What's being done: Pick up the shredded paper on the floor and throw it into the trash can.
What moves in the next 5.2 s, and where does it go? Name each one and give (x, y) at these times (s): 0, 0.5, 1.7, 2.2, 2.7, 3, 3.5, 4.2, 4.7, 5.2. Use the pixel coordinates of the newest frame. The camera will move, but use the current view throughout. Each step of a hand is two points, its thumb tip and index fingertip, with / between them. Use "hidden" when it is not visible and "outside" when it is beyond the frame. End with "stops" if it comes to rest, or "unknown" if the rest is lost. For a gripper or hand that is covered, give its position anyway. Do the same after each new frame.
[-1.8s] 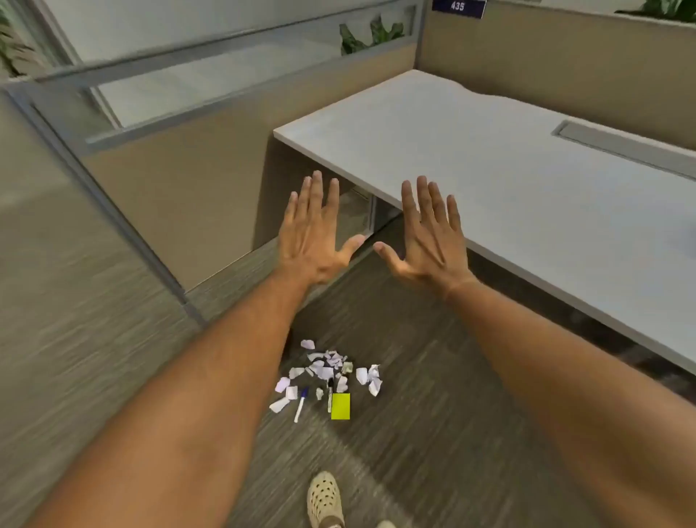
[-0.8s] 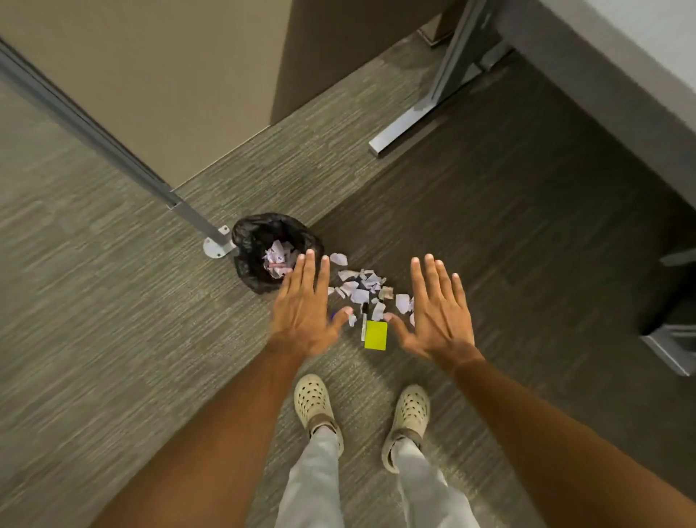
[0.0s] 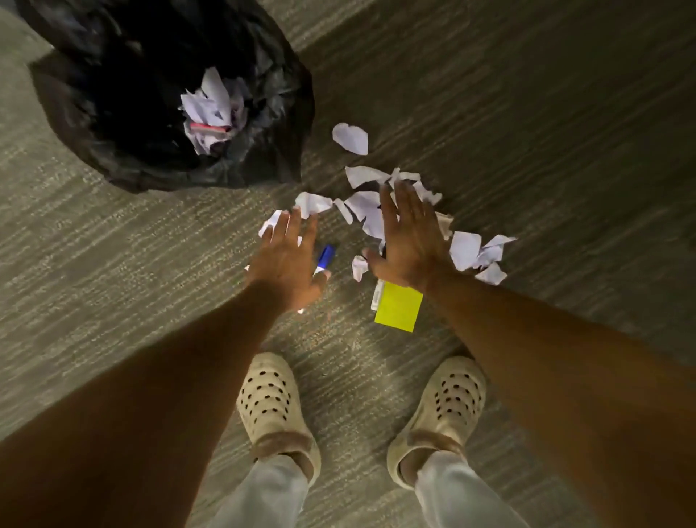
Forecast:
bunch of white paper scraps: (311, 205) (311, 205) (327, 223) (317, 235) (304, 249) (300, 253) (298, 255) (191, 75) (158, 79) hidden
bunch of white and beige paper scraps: (386, 201) (401, 191) (436, 219) (433, 230) (467, 245) (458, 249) (446, 254) (344, 131) (250, 72) (174, 67)
left hand: (331, 267)/(312, 208) (310, 240)/(324, 189) (320, 225)/(321, 219) (315, 282)/(328, 228) (294, 295)/(309, 249) (299, 268)/(314, 243) (301, 269)/(303, 269) (175, 80)/(193, 82) (231, 153)/(181, 73) (209, 193)/(160, 117)
right hand: (364, 251)/(387, 186) (355, 235)/(347, 174) (449, 223)/(433, 205) (424, 256)/(429, 202) (457, 285)/(451, 241) (462, 269)/(447, 245) (455, 259)/(446, 237) (350, 144)/(323, 90) (239, 61)/(193, 16) (152, 65)/(103, 11)

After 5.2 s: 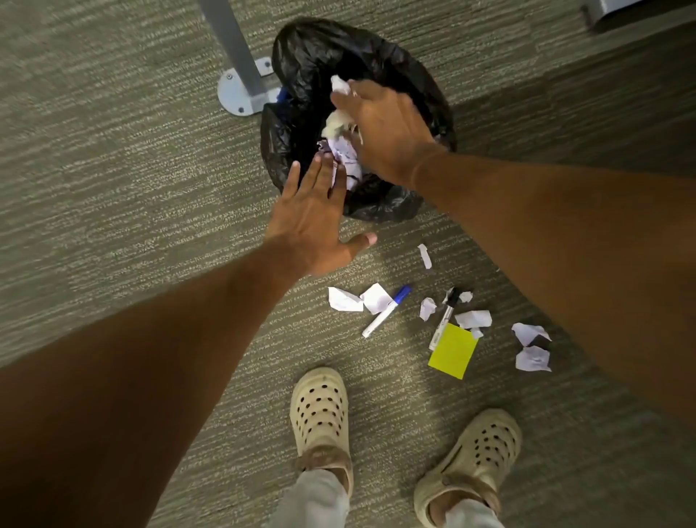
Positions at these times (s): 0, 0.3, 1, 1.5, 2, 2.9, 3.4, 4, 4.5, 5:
bunch of white and beige paper scraps: (340, 120) (343, 150) stops
bunch of white paper scraps: (361, 299) (361, 299) (361, 299) (361, 299) (361, 299) (361, 299) (379, 301) (385, 301) (389, 304) (389, 306)
bunch of white paper scraps: (446, 198) (446, 198) (446, 198) (441, 211) (499, 240) (486, 251) (558, 265) (556, 267) (513, 255) (513, 266)
left hand: (377, 232)/(341, 163) (380, 235)/(338, 161) (432, 312)/(429, 255) (416, 285)/(428, 241) (403, 264)/(404, 259) (355, 308)/(371, 285) (356, 300)/(360, 294) (358, 293)/(375, 283) (361, 293)/(390, 274) (366, 303)/(384, 284)
right hand: (358, 128)/(337, 84) (361, 176)/(354, 105) (468, 252)/(481, 215) (441, 206)/(447, 204) (501, 232)/(507, 244) (489, 260)/(483, 247) (556, 262)/(566, 244) (562, 269)/(558, 259) (499, 264)/(497, 239) (516, 288)/(509, 264)

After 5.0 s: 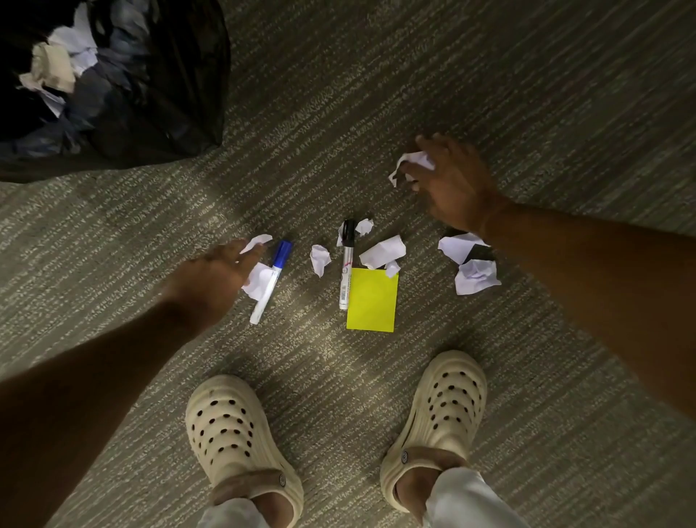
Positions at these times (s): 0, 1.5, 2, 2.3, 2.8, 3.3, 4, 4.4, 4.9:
bunch of white paper scraps: (256, 274) (241, 284) (223, 276) (261, 273) (283, 277) (286, 270) outside outside hidden
bunch of white paper scraps: (414, 164) (448, 190) (448, 233) (462, 252) (438, 250) (434, 252) (249, 40) outside outside
left hand: (231, 280)/(253, 247) (229, 285)/(237, 272) (204, 262)/(210, 260) (244, 253)/(253, 253) (273, 261)/(276, 261) (269, 266)/(280, 263) outside (43, 96)/outside (110, 231)/(19, 135)
right hand: (425, 193)/(408, 163) (453, 166)/(446, 163) (469, 227)/(438, 208) (464, 303)/(443, 226) (456, 287)/(417, 246) (449, 258)/(437, 248) (290, 37)/(253, 12) outside (3, 66)/outside

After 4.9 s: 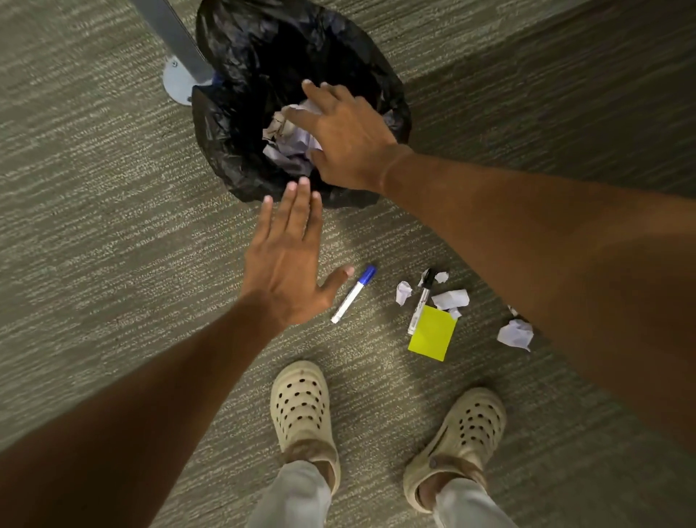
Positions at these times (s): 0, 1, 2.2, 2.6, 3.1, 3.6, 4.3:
left hand: (354, 258)/(311, 191) (387, 305)/(395, 296) (417, 288)/(426, 273) (423, 284)/(434, 268) (426, 282)/(420, 288) (440, 286)/(439, 293) (459, 316)/(464, 299)
right hand: (311, 151)/(292, 104) (494, 319)/(499, 281) (526, 300)/(526, 288) (512, 332)/(514, 313) (524, 333)/(528, 325) (513, 349)/(520, 322) (522, 336)/(521, 331)

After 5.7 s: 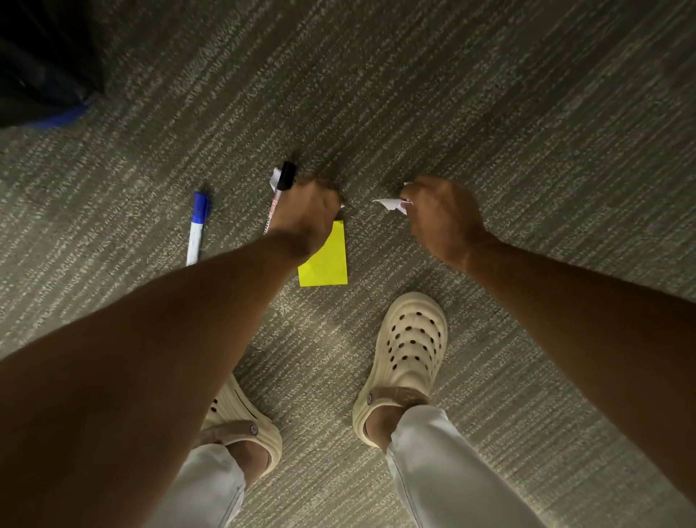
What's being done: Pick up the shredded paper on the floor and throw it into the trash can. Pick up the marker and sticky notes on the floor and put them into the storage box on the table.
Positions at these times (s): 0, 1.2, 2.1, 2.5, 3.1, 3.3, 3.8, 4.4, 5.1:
blue-capped white marker: (196, 231) (196, 231) (196, 231) (196, 231) (196, 231) (196, 231) (196, 231) (196, 231) (231, 214)
bunch of small white paper scraps: (335, 205) (292, 197) outside outside outside hidden hidden hidden hidden
bunch of crumpled white paper scraps: (393, 204) (337, 176) (116, 63) outside outside outside stops
left hand: (320, 202)/(325, 206) (269, 194)/(280, 183) outside outside outside outside outside (202, 275)/(162, 223) (226, 241)/(215, 221)
right hand: (408, 203)/(404, 190) (354, 165)/(345, 164) (23, 9)/(20, 5) outside outside outside outside (316, 294)/(313, 221) (315, 271)/(320, 202)

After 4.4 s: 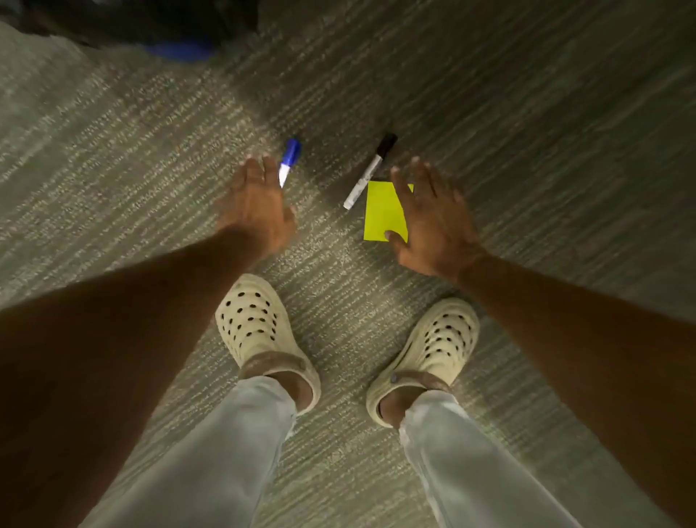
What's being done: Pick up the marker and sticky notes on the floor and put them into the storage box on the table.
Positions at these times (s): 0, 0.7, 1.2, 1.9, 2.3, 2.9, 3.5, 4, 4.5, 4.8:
blue-capped white marker: (285, 170) (316, 162) (373, 150) (375, 149) (356, 168) (330, 178) (349, 113) hidden hidden hidden
black-capped white marker: (370, 172) (370, 172) (383, 155) (380, 155) (359, 175) (340, 185) (366, 119) hidden hidden hidden
yellow sticky note pad: (386, 211) (386, 211) (386, 211) (386, 211) (383, 213) (385, 206) (502, 85) hidden hidden hidden
left hand: (290, 207)/(265, 154) (313, 181)/(304, 164) (367, 161)/(360, 150) (367, 170)/(365, 145) (338, 176)/(346, 159) (324, 177)/(336, 137) (329, 112)/outside unknown
right hand: (391, 236)/(402, 169) (390, 218)/(407, 156) (402, 222)/(421, 165) (395, 227)/(403, 175) (385, 224)/(395, 177) (400, 222)/(383, 191) (519, 136)/(495, 32) unknown

